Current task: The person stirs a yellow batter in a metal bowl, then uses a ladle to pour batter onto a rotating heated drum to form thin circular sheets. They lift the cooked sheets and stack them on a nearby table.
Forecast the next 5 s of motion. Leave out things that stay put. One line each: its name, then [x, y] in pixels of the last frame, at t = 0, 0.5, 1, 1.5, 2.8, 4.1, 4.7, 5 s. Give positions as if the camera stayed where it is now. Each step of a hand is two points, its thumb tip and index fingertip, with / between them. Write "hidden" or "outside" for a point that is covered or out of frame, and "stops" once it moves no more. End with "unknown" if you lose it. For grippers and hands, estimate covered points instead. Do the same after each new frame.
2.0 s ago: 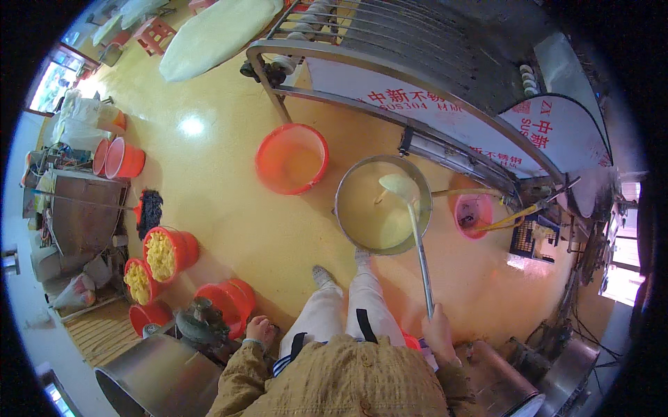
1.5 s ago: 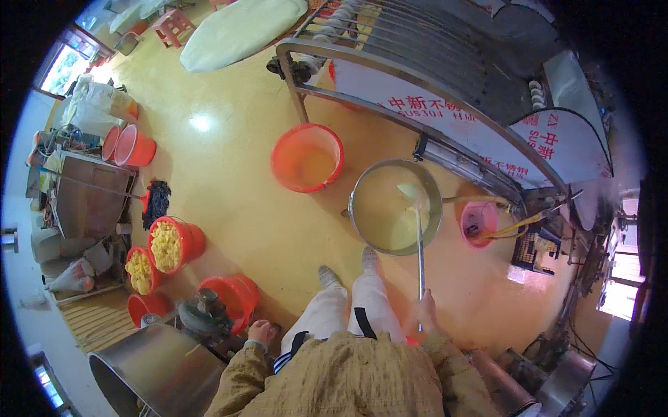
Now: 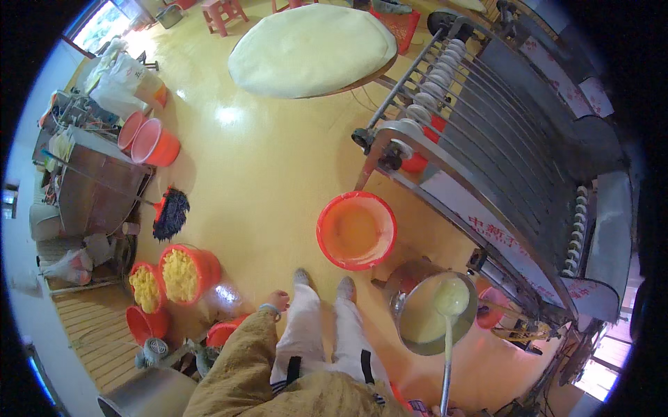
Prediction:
long-handled metal ladle: [449, 339] [356, 252] [340, 251] [214, 201] [193, 17] outside outside outside
red plastic bucket with batter residue: [357, 230] [357, 230] [338, 228] [214, 191] [202, 17] outside outside [458, 19]
left hand: [288, 296]/[288, 295] [329, 253]/[323, 253] [323, 241]/[323, 247] [206, 226]/[208, 228] [180, 32]/[179, 33] outside outside [446, 15]/[444, 17]
right hand: [439, 393]/[437, 396] [369, 291]/[375, 296] [352, 288]/[355, 289] [237, 225]/[240, 223] [190, 26]/[191, 27] outside outside outside

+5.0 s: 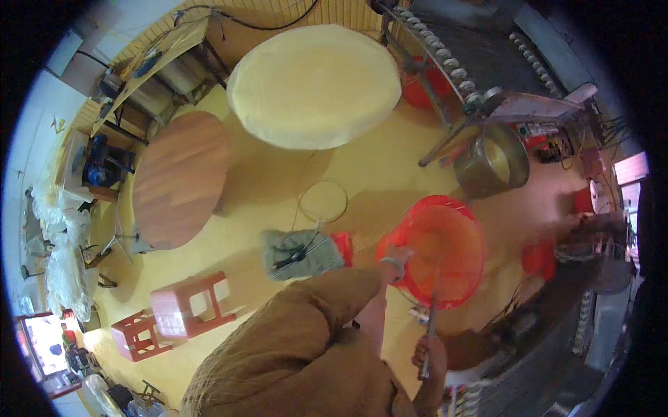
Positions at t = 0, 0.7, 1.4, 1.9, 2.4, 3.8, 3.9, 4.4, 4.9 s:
long-handled metal ladle: [434, 298] [425, 219] [407, 217] [402, 219] [393, 221] [398, 227] stops
red plastic bucket with batter residue: [436, 251] [412, 189] stops
red plastic crate topped with a green cloth and tool: [311, 253] [311, 253] [317, 252] [305, 264] [269, 264] [243, 241] [249, 247] [272, 274] [255, 263]
left hand: [409, 252]/[407, 255] [397, 207]/[395, 210] [319, 248]/[312, 236] [299, 259]/[296, 255] [248, 262]/[246, 264] [223, 246]/[219, 243] [227, 251]/[226, 247] [243, 276]/[243, 271] [229, 257]/[228, 254]
right hand: [424, 338]/[425, 340] [429, 244]/[430, 245] [417, 240]/[421, 243] [412, 241]/[416, 244] stops

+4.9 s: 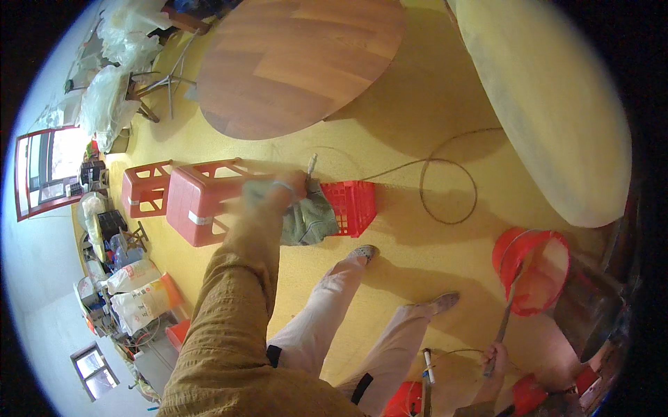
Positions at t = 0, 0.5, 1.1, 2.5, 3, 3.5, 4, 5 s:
long-handled metal ladle: [506, 317] [508, 314] [531, 317] [603, 373] [593, 326] [584, 352] [605, 317] [604, 316]
red plastic crate topped with a green cloth and tool: [329, 211] [331, 203] [332, 196] stops
left hand: [301, 191]/[301, 184] [303, 195]/[297, 170] [373, 262]/[377, 251] [553, 276]/[550, 270] [539, 342]/[536, 337] [525, 362]/[522, 356] [509, 365]/[507, 359] [510, 373]/[508, 368]
right hand: [496, 341]/[496, 347] [498, 340]/[498, 345] [503, 349]/[503, 354] [575, 416]/[574, 414] [581, 351]/[578, 351] [581, 360]/[583, 365] [602, 342]/[603, 343] [602, 340]/[602, 344]

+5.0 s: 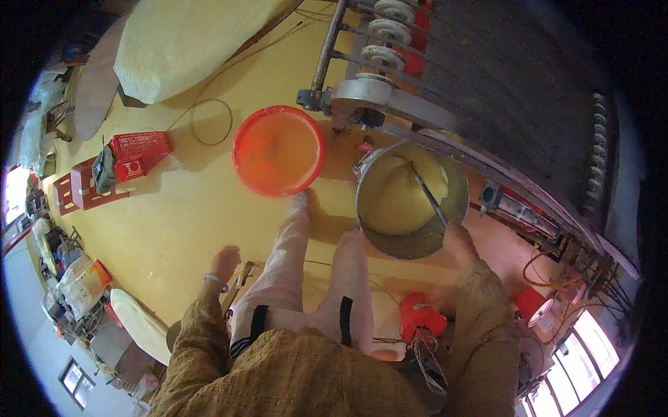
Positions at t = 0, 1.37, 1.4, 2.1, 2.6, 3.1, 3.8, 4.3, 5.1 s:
long-handled metal ladle: [428, 194] [399, 237] [395, 236] [428, 215] [399, 222] [416, 225] [441, 205] [386, 219] [436, 281]
right hand: [447, 232]/[449, 238] [390, 266]/[394, 268] [386, 263]/[393, 266] [421, 255]/[424, 261] [401, 238]/[409, 243] [403, 259]/[405, 265] [444, 242]/[446, 248] [380, 235]/[381, 237] [403, 360]/[404, 356]

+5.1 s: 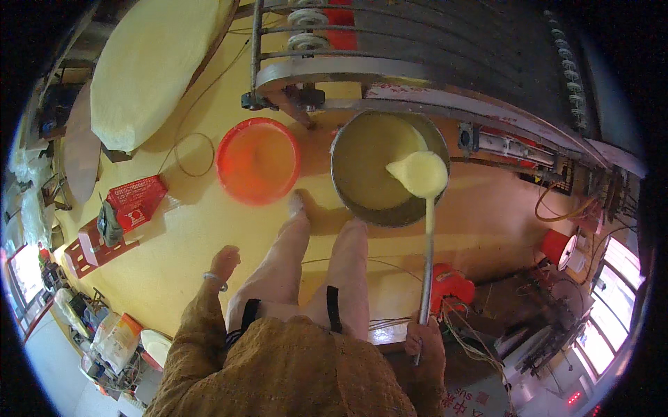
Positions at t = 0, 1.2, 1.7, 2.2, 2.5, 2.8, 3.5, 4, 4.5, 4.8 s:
long-handled metal ladle: [429, 235] [419, 170] [371, 207] [416, 168] [388, 208] [384, 216] [408, 205] [382, 208] [353, 198] [353, 198]
left hand: [237, 256]/[237, 252] [247, 272]/[249, 270] [244, 271]/[246, 266] [247, 268]/[247, 264] [242, 269]/[244, 266] [229, 258]/[233, 257] [231, 251]/[232, 247] [219, 261]/[222, 258] [207, 266]/[210, 261] [174, 240]/[176, 236]
right hand: [417, 325]/[418, 321] [432, 207]/[435, 207] [383, 222]/[393, 226] [435, 202]/[438, 203] [388, 233]/[393, 241] [396, 256]/[398, 260] [392, 287]/[397, 285] [384, 224]/[382, 229] [385, 221]/[380, 228] [316, 203]/[310, 222]

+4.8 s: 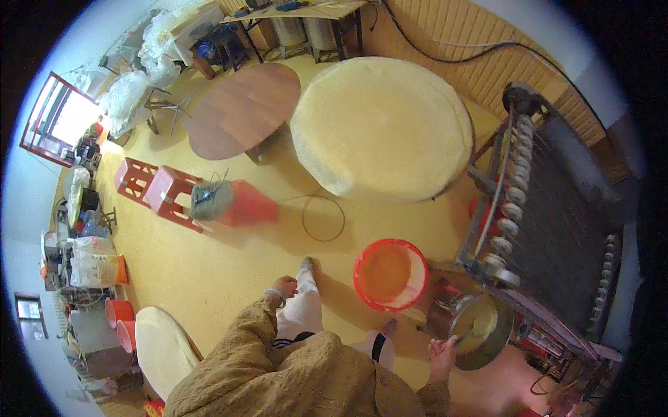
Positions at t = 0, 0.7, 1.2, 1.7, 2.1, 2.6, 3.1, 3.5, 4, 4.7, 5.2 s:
thin round yellow sheet: [381, 129] [381, 129] [381, 129] [381, 135] [401, 108] [401, 139] [395, 141] [396, 140] [394, 139] [396, 130] [399, 114]
left hand: [295, 284]/[297, 282] [292, 182]/[297, 181] [299, 160]/[300, 161] [319, 107]/[318, 110] [324, 39]/[329, 41] [329, 132]/[329, 136] [320, 135]/[315, 137] [319, 133]/[312, 135] [325, 122]/[315, 121] [350, 77]/[341, 76] [321, 71]/[324, 63]
right hand: [455, 337]/[443, 346] [392, 243]/[388, 243] [388, 214]/[384, 212] [414, 192]/[413, 192] [484, 143]/[481, 141] [422, 200]/[419, 199] [403, 204]/[401, 205] [398, 208]/[395, 209] [396, 209]/[392, 211] [425, 171]/[423, 169] [416, 161]/[419, 159]

